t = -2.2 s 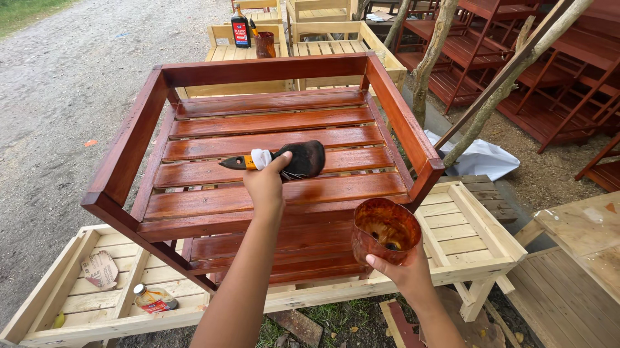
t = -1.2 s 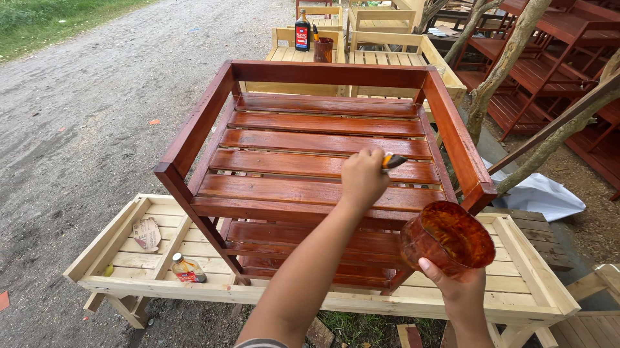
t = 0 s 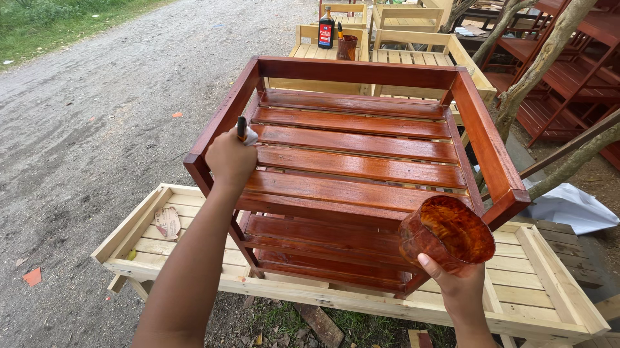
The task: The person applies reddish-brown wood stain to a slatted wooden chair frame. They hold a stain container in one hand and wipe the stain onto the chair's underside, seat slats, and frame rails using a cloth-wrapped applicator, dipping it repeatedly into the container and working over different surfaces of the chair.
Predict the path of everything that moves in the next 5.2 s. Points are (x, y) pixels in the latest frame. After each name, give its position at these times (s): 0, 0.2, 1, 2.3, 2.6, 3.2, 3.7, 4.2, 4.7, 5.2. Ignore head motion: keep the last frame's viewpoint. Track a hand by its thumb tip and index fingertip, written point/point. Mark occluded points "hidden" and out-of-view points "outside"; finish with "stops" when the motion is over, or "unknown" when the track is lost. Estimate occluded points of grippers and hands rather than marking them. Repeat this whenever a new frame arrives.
cloth-wrapped paintbrush: (246, 135) (253, 140) (408, 155) (411, 131) (437, 156) (267, 142) (242, 125) (258, 135) (255, 131) (379, 140)
reddish-brown plastic stain cup: (447, 237) (442, 233) (497, 264) (490, 270) (498, 270) (495, 254) (479, 253) (483, 261) (457, 253) (468, 265)
left hand: (246, 145)/(246, 139) (247, 147)/(246, 141) (409, 167)/(408, 157) (426, 133)/(411, 132) (444, 156)/(435, 150) (275, 143)/(264, 142) (239, 123)/(235, 125) (259, 138)/(258, 136) (257, 129)/(251, 130) (376, 142)/(374, 139)
right hand: (422, 256)/(443, 223) (418, 253)/(439, 220) (467, 282)/(495, 248) (461, 288)/(488, 254) (468, 286)/(497, 253) (467, 274)/(491, 239) (453, 275)/(476, 239) (457, 281)/(479, 244) (431, 274)/(453, 240) (442, 287)/(465, 250)

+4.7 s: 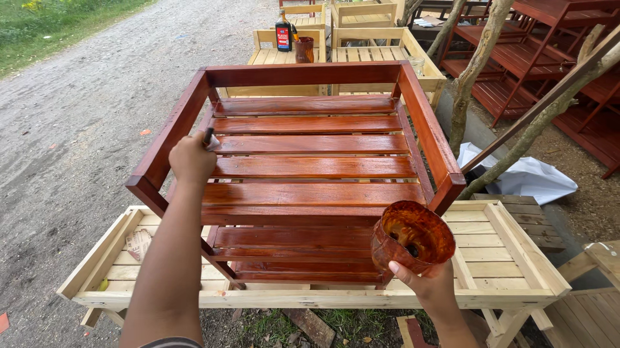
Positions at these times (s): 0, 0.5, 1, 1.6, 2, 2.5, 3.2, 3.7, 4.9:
cloth-wrapped paintbrush: (211, 142) (335, 138) (421, 135) (398, 141) (393, 121) (309, 150) (348, 234) (397, 280) (177, 173)
reddish-brown plastic stain cup: (413, 240) (423, 249) (447, 258) (450, 254) (454, 257) (429, 253) (369, 263) (396, 273) (378, 251)
left hand: (213, 141)/(207, 141) (332, 140)/(330, 138) (419, 139)/(415, 138) (402, 141)/(395, 136) (394, 134)/(387, 127) (312, 150)/(305, 147) (351, 252)/(354, 231) (381, 283)/(396, 269) (185, 173)/(178, 172)
right hand: (390, 263)/(409, 227) (400, 274)/(419, 235) (423, 279)/(447, 243) (425, 277)/(449, 238) (428, 279)/(451, 241) (407, 278)/(425, 239) (350, 286)/(376, 234) (364, 297)/(391, 239) (362, 274)/(387, 234)

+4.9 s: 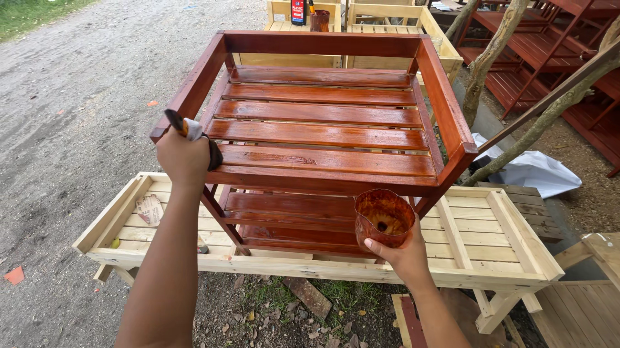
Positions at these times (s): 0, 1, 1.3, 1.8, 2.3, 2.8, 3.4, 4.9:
cloth-wrapped paintbrush: (195, 133) (190, 128) (269, 154) (258, 152) (232, 139) (243, 129) (427, 145) (312, 140)
reddish-brown plastic stain cup: (385, 220) (412, 217) (392, 211) (393, 212) (385, 209) (403, 213) (451, 231) (446, 234)
left hand: (203, 134)/(196, 133) (195, 137)/(190, 134) (269, 155)/(260, 154) (252, 154)/(249, 149) (229, 141)/(227, 139) (241, 133)/(238, 131) (431, 149)/(427, 144) (322, 140)/(317, 144)
right hand: (368, 241)/(394, 206) (393, 235)/(421, 206) (373, 231)/(397, 200) (375, 232)/(398, 199) (367, 231)/(387, 199) (383, 233)/(405, 202) (427, 248)/(453, 219) (421, 252)/(446, 222)

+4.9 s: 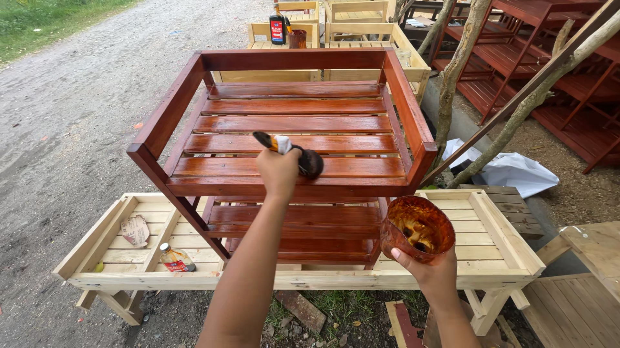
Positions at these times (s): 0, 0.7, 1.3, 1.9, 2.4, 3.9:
cloth-wrapped paintbrush: (288, 150) (198, 146) (358, 156) (341, 144) (385, 152) (176, 159)
reddish-brown plastic stain cup: (418, 231) (405, 255) (451, 261) (438, 247) (426, 245) (382, 236)
left hand: (297, 149)/(292, 153) (214, 157)/(211, 146) (370, 167)/(363, 157) (348, 159)/(337, 150) (400, 159)/(386, 161) (183, 160)/(174, 156)
right hand: (395, 250)/(418, 220) (381, 274)/(408, 242) (425, 277)/(458, 248) (414, 263)/(443, 235) (403, 260)/(427, 233) (366, 259)/(390, 221)

